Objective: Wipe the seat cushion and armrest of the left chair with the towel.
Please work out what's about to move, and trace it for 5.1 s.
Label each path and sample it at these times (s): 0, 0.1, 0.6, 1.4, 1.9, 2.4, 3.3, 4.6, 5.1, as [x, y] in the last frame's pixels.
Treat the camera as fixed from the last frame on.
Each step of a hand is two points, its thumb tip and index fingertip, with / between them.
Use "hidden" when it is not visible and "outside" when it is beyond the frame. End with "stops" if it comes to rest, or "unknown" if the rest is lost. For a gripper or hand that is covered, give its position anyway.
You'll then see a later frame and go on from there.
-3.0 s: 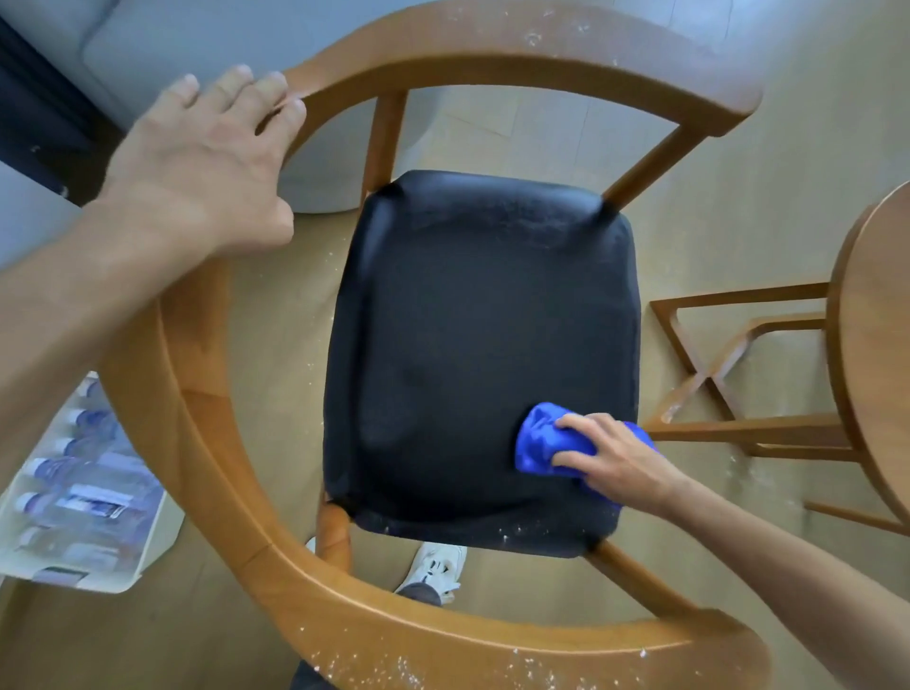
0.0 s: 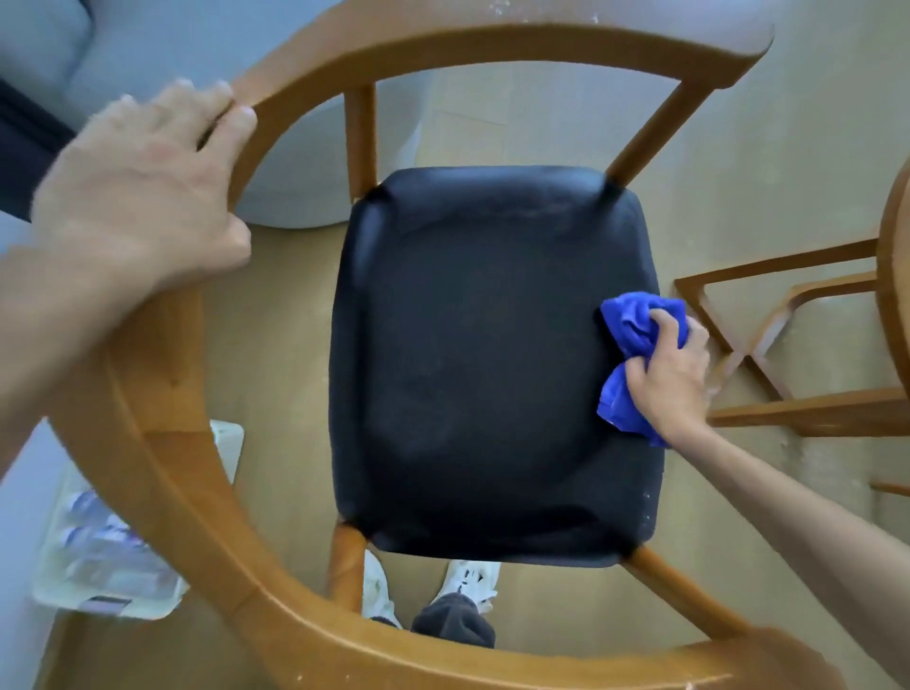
blue towel: [637, 359] [651, 444] [645, 429] [646, 375] [637, 244] [653, 434] [664, 522] [499, 458] [557, 230]
left hand: [235, 210]/[241, 103] [230, 209]/[237, 98] [349, 135]/[334, 14] [530, 337]/[499, 251] [536, 412]/[509, 305] [540, 398]/[513, 299] [536, 406]/[514, 307] [435, 425]/[406, 325] [436, 421]/[401, 322]
right hand: [641, 359]/[651, 317] [649, 433]/[670, 398] [647, 414]/[665, 383] [641, 381]/[653, 336] [644, 219]/[655, 187] [662, 447]/[644, 413] [686, 526]/[647, 535] [510, 469]/[467, 444] [546, 217]/[560, 182]

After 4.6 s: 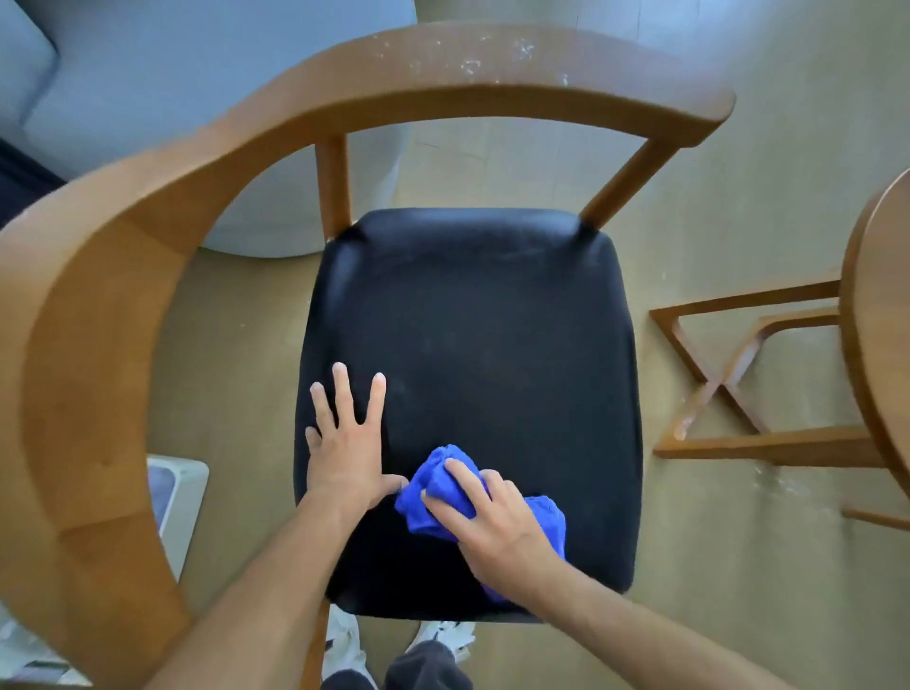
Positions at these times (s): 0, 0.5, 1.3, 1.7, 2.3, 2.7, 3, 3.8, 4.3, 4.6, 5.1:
blue towel: [472, 512] [531, 274] [491, 306] [575, 313] [546, 355] [415, 277] [575, 313] [448, 406] [487, 556] [494, 515] hidden
left hand: [406, 477]/[376, 372] [407, 472]/[371, 370] [405, 473]/[369, 371] [407, 472]/[371, 370] [408, 474]/[372, 370] [406, 472]/[370, 371] [408, 474]/[370, 370] [334, 439]/[333, 409] [334, 471]/[338, 417] [378, 485]/[382, 498] unknown
right hand: [484, 524]/[439, 498] [519, 261]/[533, 227] [480, 305]/[479, 271] [585, 313]/[571, 278] [555, 353]/[527, 318] [402, 278]/[391, 247] [583, 317]/[564, 282] [453, 402]/[409, 405] [492, 580]/[443, 584] [494, 526]/[468, 482] unknown

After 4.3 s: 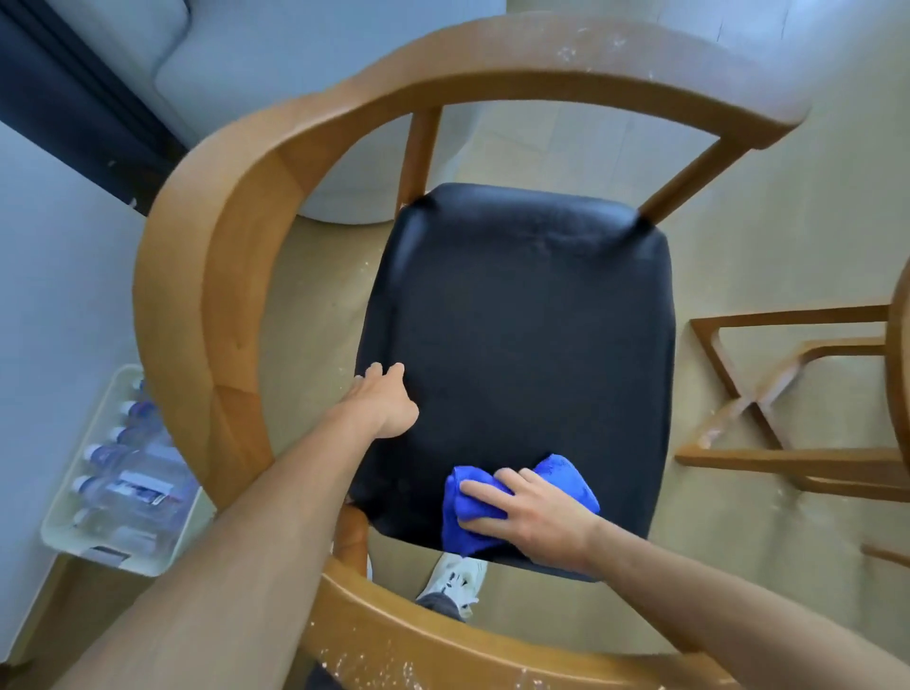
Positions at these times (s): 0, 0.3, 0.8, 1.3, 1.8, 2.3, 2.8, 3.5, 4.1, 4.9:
blue towel: [512, 502] [532, 452] [538, 525] hidden hidden hidden hidden hidden hidden hidden
left hand: [391, 403]/[396, 361] [437, 409]/[436, 423] [615, 297]/[648, 315] unknown
right hand: [514, 525]/[471, 519] [529, 463]/[514, 419] [474, 598]/[728, 322] unknown

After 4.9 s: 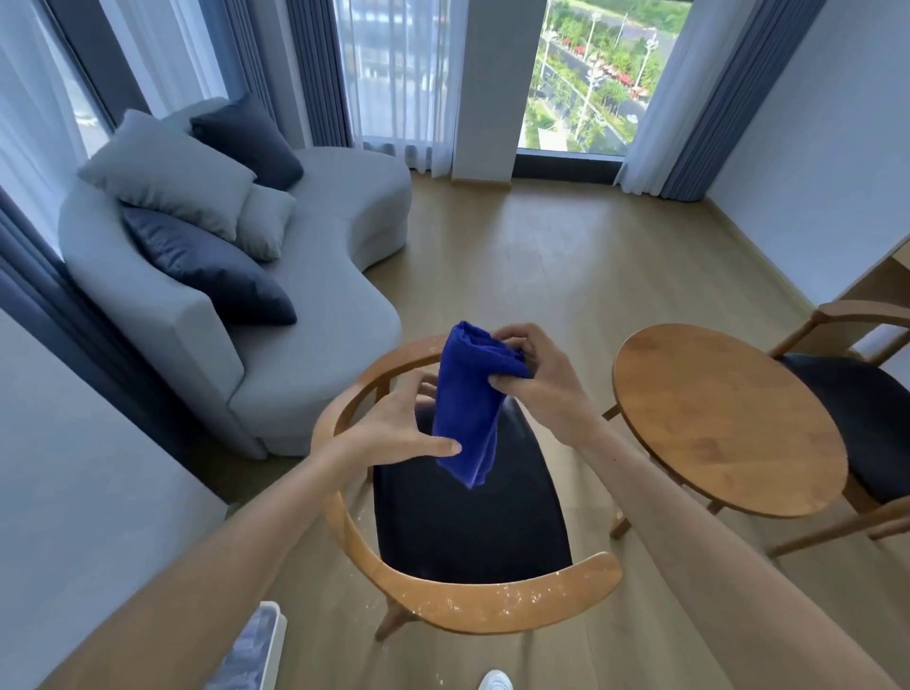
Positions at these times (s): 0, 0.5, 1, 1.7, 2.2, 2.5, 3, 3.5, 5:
blue towel: [472, 398] [410, 480] [367, 529] [402, 556] [623, 568] [567, 566] [605, 566] [551, 576] [378, 552]
left hand: [468, 442]/[452, 382] [404, 506]/[397, 468] [340, 543]/[344, 527] [367, 514]/[349, 513] [405, 556]/[388, 568] [412, 546]/[396, 563] [414, 544]/[396, 553] [410, 544]/[395, 553] [357, 520]/[367, 512]
right hand: [492, 382]/[492, 339] [431, 441]/[434, 426] [386, 515]/[398, 475] [390, 564]/[384, 558] [622, 559]/[610, 539] [576, 565]/[576, 518] [592, 544]/[604, 527] [537, 583]/[543, 558] [365, 547]/[382, 510]

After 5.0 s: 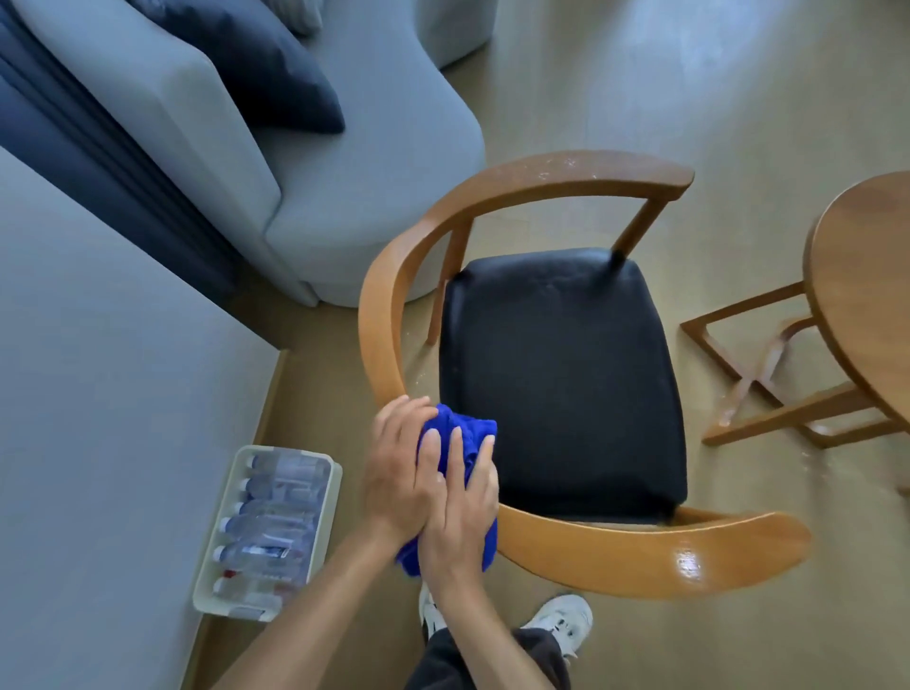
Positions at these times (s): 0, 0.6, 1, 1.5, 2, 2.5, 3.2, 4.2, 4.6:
blue towel: [455, 477] [429, 448] [398, 295] [393, 379] [388, 303] [382, 310] [366, 274] [539, 167] [705, 180]
left hand: [427, 429]/[439, 413] [460, 473]/[464, 435] [406, 306]/[418, 275] [422, 409]/[429, 379] [413, 316]/[417, 294] [417, 320]/[412, 297] [308, 289]/[327, 279] [453, 191]/[426, 191] [464, 194]/[433, 206]
right hand: [437, 468]/[463, 416] [518, 489]/[521, 501] [516, 489]/[516, 497] [518, 477]/[517, 496] [510, 483]/[514, 490] [464, 374]/[466, 352] [359, 281]/[341, 246] [529, 173]/[530, 164] [728, 134]/[733, 139]

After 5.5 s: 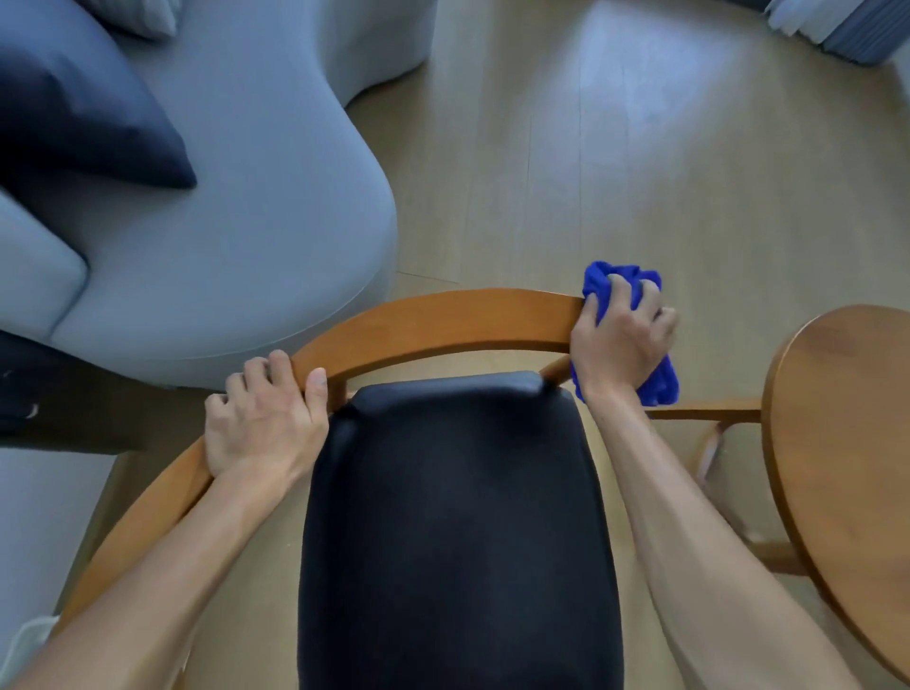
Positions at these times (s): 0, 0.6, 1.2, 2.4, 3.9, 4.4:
blue towel: [626, 327] [605, 322] [580, 334] [525, 460] [500, 604] [587, 523]
left hand: [315, 369]/[274, 370] [320, 404]/[276, 357] [315, 406]/[278, 355] [403, 544]/[360, 464] [406, 559]/[364, 466] [405, 553]/[360, 463]
right hand: [590, 295]/[608, 286] [575, 294]/[593, 272] [555, 330]/[562, 304] [507, 442]/[532, 416] [521, 598]/[478, 598] [589, 512]/[604, 482]

